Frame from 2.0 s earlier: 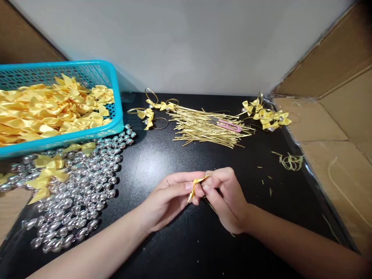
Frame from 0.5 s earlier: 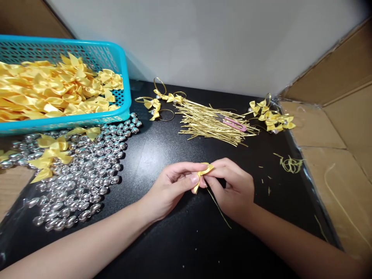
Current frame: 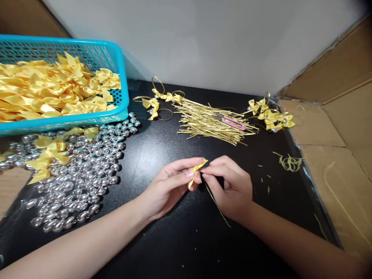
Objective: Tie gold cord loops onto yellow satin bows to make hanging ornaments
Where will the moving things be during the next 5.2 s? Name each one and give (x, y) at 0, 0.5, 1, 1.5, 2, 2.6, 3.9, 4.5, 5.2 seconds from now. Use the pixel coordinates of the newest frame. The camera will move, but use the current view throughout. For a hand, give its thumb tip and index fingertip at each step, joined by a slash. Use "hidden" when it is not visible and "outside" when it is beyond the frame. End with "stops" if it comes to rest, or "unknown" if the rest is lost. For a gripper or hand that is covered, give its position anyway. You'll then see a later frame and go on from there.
left hand: (197, 174)/(202, 162) (197, 175)/(203, 162) (197, 175)/(202, 162) (199, 176)/(204, 164) (201, 176)/(205, 164) (202, 176)/(207, 167) (203, 178)/(208, 169) (200, 176)/(204, 167) (202, 177)/(209, 168)
right hand: (208, 172)/(200, 177) (208, 172)/(200, 177) (208, 172)/(201, 177) (209, 172)/(201, 178) (209, 173)/(202, 179) (208, 172)/(202, 180) (209, 174)/(201, 182) (203, 172)/(199, 178) (200, 172)/(199, 181)

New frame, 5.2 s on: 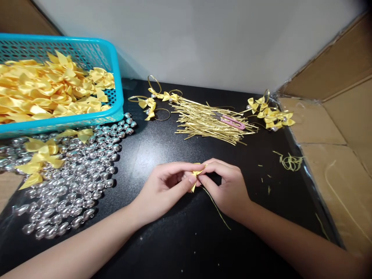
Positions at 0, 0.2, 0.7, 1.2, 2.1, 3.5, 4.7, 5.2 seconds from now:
gold cord: (215, 204) (218, 210) (221, 215) (222, 215) (200, 189) (200, 189) (228, 225) (228, 225)
left hand: (201, 179)/(207, 170) (200, 179)/(208, 169) (201, 178)/(202, 176) (199, 178)/(200, 176) (193, 177)/(200, 168) (195, 179)/(200, 172) (195, 181)/(200, 176) (196, 180)/(199, 177)

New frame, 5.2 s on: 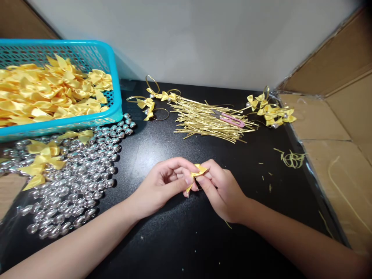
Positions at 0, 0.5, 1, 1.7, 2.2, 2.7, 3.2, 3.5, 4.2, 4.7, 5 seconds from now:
gold cord: (227, 223) (227, 224) (200, 188) (199, 188) (199, 188) (226, 222) (225, 222) (216, 211) (214, 222) (210, 190) (218, 233)
left hand: (194, 179)/(198, 176) (195, 180)/(198, 176) (193, 175)/(198, 170) (194, 176)/(197, 171) (195, 177)/(196, 173) (197, 180)/(198, 176) (197, 179)/(197, 173) (196, 180)/(194, 170) (200, 187)/(187, 171) (198, 183)/(188, 176) (200, 183)/(190, 175)

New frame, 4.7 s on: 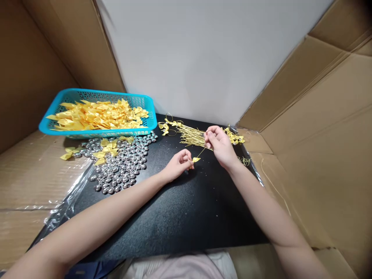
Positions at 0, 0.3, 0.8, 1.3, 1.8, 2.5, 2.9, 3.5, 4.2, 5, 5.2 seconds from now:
yellow satin bow: (194, 160) (195, 162) (198, 166) (184, 179) (185, 177) (193, 185) (221, 188) (222, 194) (216, 183) (214, 182) (208, 167)
gold cord: (202, 152) (204, 155) (209, 159) (198, 179) (194, 180) (200, 176) (222, 166) (220, 175) (217, 129) (211, 166) (208, 152)
small silver bell: hidden hidden hidden hidden hidden (173, 154) (205, 123) (207, 125) (207, 131) (204, 136) (201, 138)
left hand: (195, 163)/(190, 161) (196, 165)/(191, 162) (198, 168)/(196, 168) (166, 187)/(171, 172) (135, 186)/(136, 182) (169, 153)/(174, 147) (205, 126)/(204, 116) (206, 126)/(204, 119) (203, 131)/(206, 127) (203, 124)/(201, 127) (195, 110)/(188, 112)
right hand: (206, 130)/(208, 134) (210, 135)/(213, 135) (222, 134)/(226, 132) (213, 162)/(214, 160) (193, 180)/(191, 173) (204, 162)/(203, 160) (221, 135)/(226, 141) (217, 135)/(225, 142) (214, 134)/(221, 138) (204, 136)/(211, 136) (203, 134)/(209, 135)

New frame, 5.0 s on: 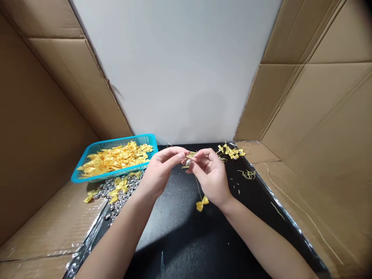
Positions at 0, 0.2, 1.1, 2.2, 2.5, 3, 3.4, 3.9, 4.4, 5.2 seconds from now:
yellow satin bow: (202, 203) (195, 189) (159, 208) (223, 201) (194, 186) (177, 179) (185, 185) (192, 190) (218, 210) (216, 204)
gold cord: (198, 188) (193, 175) (168, 177) (213, 183) (200, 180) (191, 179) (201, 187) (204, 184) (218, 190) (224, 187)
small silver bell: (188, 163) (187, 164) (171, 160) hidden hidden (173, 179) (182, 185) (197, 196) (220, 213) hidden
left hand: (185, 153)/(185, 155) (174, 146)/(172, 147) (172, 162)/(170, 164) (198, 196)/(222, 212) (181, 177)/(199, 177) (174, 176)/(174, 164) (188, 189)/(192, 172) (191, 187)/(189, 171) (207, 204)/(207, 193) (214, 199)/(216, 201)
right hand: (187, 163)/(195, 161) (187, 161)/(194, 160) (181, 169)/(177, 162) (203, 160)/(202, 159) (202, 178)/(203, 177) (198, 170)/(199, 171) (212, 172)/(210, 173) (221, 163)/(220, 164) (219, 166)/(218, 166) (229, 161)/(228, 163)

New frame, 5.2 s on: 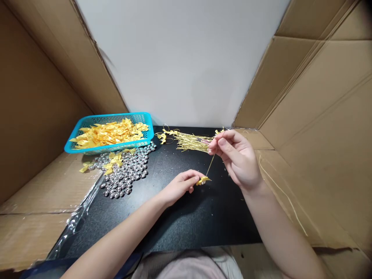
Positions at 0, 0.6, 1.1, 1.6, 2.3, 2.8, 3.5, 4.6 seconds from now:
yellow satin bow: (203, 180) (195, 183) (207, 184) (197, 172) (193, 166) (194, 169) stops
gold cord: (210, 164) (201, 172) (205, 165) (210, 158) (199, 174) (197, 173) (197, 176) (197, 176)
left hand: (203, 177)/(205, 179) (195, 191)/(189, 179) (209, 186)/(208, 187) (198, 170)/(199, 176) (196, 167)/(193, 171) (196, 170)/(192, 174) (196, 172)/(191, 176) (196, 173)/(192, 176)
right hand: (218, 138)/(217, 141) (212, 147)/(211, 147) (202, 136)/(201, 137) (227, 130)/(229, 133) (203, 174)/(200, 175) (198, 171)/(198, 171) (197, 180)/(203, 182) (198, 180)/(203, 182)

